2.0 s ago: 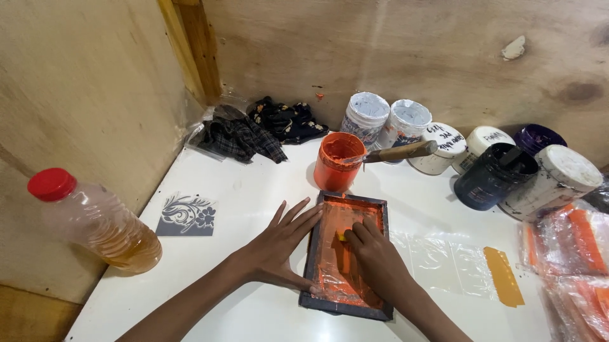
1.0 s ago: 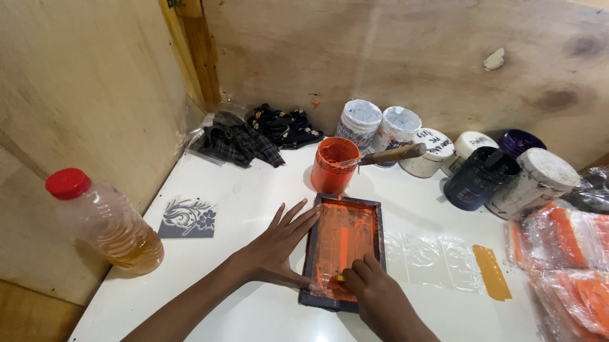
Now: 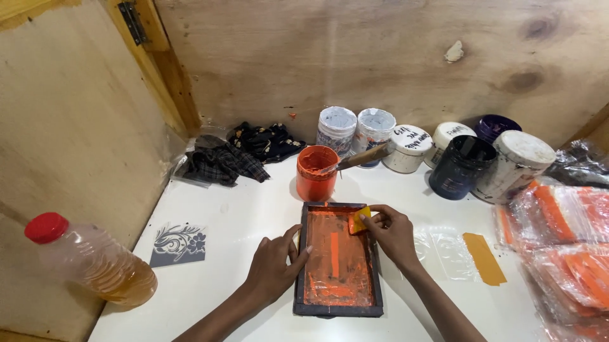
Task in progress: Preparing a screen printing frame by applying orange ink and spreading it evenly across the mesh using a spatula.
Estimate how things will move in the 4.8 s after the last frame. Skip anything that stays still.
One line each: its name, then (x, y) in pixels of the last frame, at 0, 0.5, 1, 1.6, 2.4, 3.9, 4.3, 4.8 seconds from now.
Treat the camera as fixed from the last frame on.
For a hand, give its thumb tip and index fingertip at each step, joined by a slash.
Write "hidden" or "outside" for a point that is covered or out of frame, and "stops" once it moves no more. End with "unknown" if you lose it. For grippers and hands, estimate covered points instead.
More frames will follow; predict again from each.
black screen printing frame with orange mesh: (338, 258) (338, 258) (338, 258) (338, 258) (336, 258) (335, 256) (334, 256) (328, 250)
orange ink jar: (317, 174) (317, 174) (311, 160) (311, 144) stops
wooden-handled spatula: (358, 159) (358, 159) (348, 144) (337, 123) stops
left hand: (310, 248)/(304, 228) (311, 222)/(317, 205) (326, 199)/(322, 178) (309, 228)/(298, 214) (311, 248)/(316, 237) (306, 247)/(310, 243) (305, 249)/(307, 246) (302, 239)/(307, 234)
right hand: (361, 216)/(365, 211) (393, 206)/(382, 208) (389, 209)/(376, 214) (385, 221)/(381, 211) (376, 253)/(370, 224) stops

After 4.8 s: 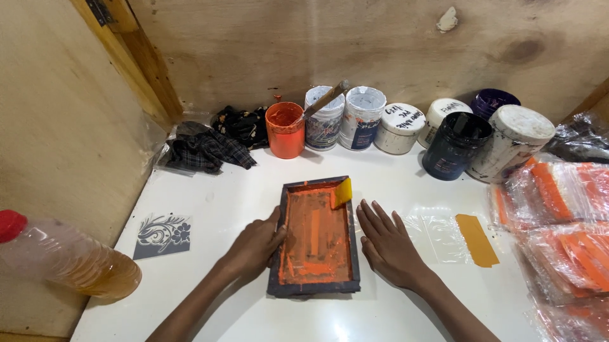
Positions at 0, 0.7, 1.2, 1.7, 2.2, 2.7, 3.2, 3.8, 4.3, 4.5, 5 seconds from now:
black screen printing frame with orange mesh: (315, 236) (276, 205) (271, 200) (270, 201) (269, 202) (268, 200) (273, 202) (345, 243) (356, 244) (359, 244) (362, 245)
left hand: (285, 226)/(291, 220) (240, 198)/(247, 188) (233, 196)/(241, 186) (232, 198)/(240, 186) (234, 197)/(240, 189) (229, 196)/(241, 180) (236, 194)/(244, 178) (316, 235)/(301, 202) (320, 242)/(314, 211) (324, 242)/(318, 213) (325, 242)/(318, 217)
right hand: (363, 237)/(358, 207) (362, 238)/(350, 208) (356, 245)/(335, 230) (332, 274)/(314, 258) (334, 287)/(310, 273) (320, 267)/(300, 242) (347, 226)/(329, 206) (380, 238)/(377, 219) (389, 239)/(388, 222) stops

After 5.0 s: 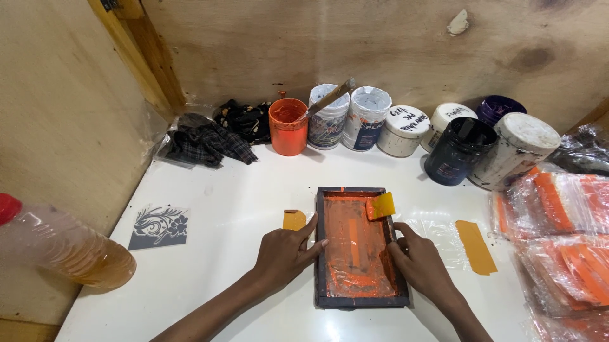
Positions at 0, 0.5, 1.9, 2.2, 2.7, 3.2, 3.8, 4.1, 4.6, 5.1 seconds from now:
dark plaid cloth: (207, 141) (207, 141) (207, 141) (207, 141) (201, 164) (227, 173) (230, 176) (229, 176) (230, 176) (224, 168)
left hand: (323, 242)/(317, 217) (322, 242)/(316, 216) (321, 241)/(312, 214) (247, 181)/(240, 156) (248, 184)/(254, 178) (232, 176)/(234, 170) (232, 174)/(235, 167) (233, 173)/(235, 167) (233, 174)/(237, 167) (216, 171)/(223, 173)
right hand: (392, 242)/(390, 227) (393, 244)/(389, 230) (394, 228)/(396, 222) (396, 225)/(395, 211) (317, 213)/(309, 202) (234, 180)/(246, 175) (248, 183)/(248, 180) (250, 184)/(246, 181) (247, 191)/(251, 186) (301, 170)/(283, 151)

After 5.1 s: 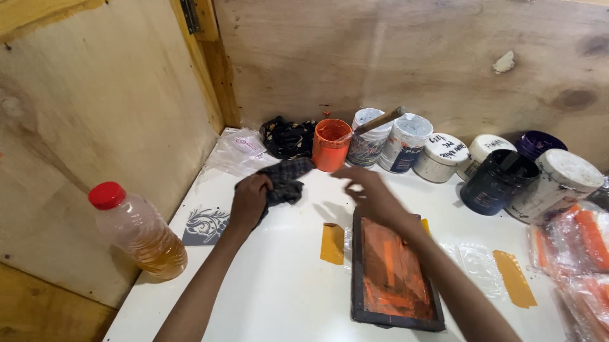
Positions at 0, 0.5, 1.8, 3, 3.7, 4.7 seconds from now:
small yellow squeegee: (423, 226) (414, 235) hidden (388, 248) (387, 277) (396, 295)
dark plaid cloth: (277, 181) (257, 177) stops
left hand: (264, 184)/(270, 186) (317, 222)/(317, 194) (369, 298)/(368, 234) (360, 332)/(365, 233) stops
right hand: (350, 191)/(334, 172) (422, 233)/(422, 222) (406, 233)/(398, 224) (399, 261)/(391, 248) (398, 291)/(392, 272) (404, 287)/(393, 278)

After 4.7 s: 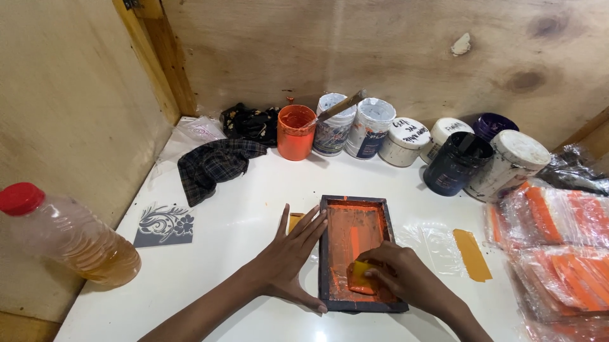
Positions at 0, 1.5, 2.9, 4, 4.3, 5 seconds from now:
small yellow squeegee: (362, 276) (357, 208) (418, 214) stops
left hand: (325, 316)/(329, 218) (329, 310)/(330, 217) (333, 273)/(326, 215) (329, 249)/(324, 227) (328, 249)/(322, 229) (327, 250)/(320, 222)
right hand: (369, 268)/(359, 260) (357, 211)/(360, 209) (400, 199)/(406, 203) (383, 226)/(384, 203) stops

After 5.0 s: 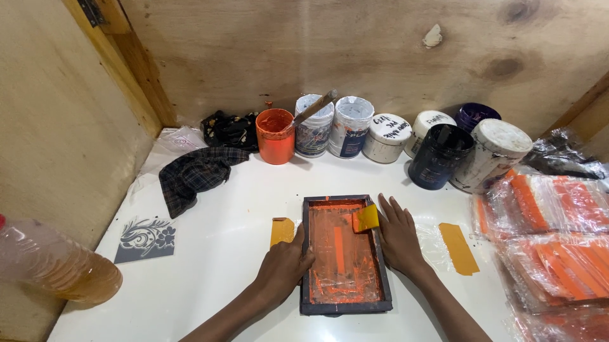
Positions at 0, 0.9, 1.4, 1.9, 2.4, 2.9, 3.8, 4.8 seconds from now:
black screen printing frame with orange mesh: (343, 254) (343, 253) (341, 253) (323, 235) (270, 189) (268, 190) (263, 185) (343, 246)
clear plastic sheet: (427, 244) (427, 244) (427, 244) (427, 244) (427, 244) (379, 238) (369, 245) (420, 234)
left hand: (310, 254)/(304, 226) (310, 253)/(305, 227) (311, 251)/(305, 231) (293, 232)/(286, 209) (233, 191)/(220, 174) (232, 191)/(220, 173) (225, 192)/(223, 176) (310, 247)/(298, 214)
right hand: (367, 227)/(371, 202) (367, 226)/(371, 202) (369, 225)/(370, 203) (374, 222)/(370, 201) (369, 223)/(360, 204) (387, 212)/(391, 205) (302, 295)/(284, 269) (375, 246)/(372, 230)

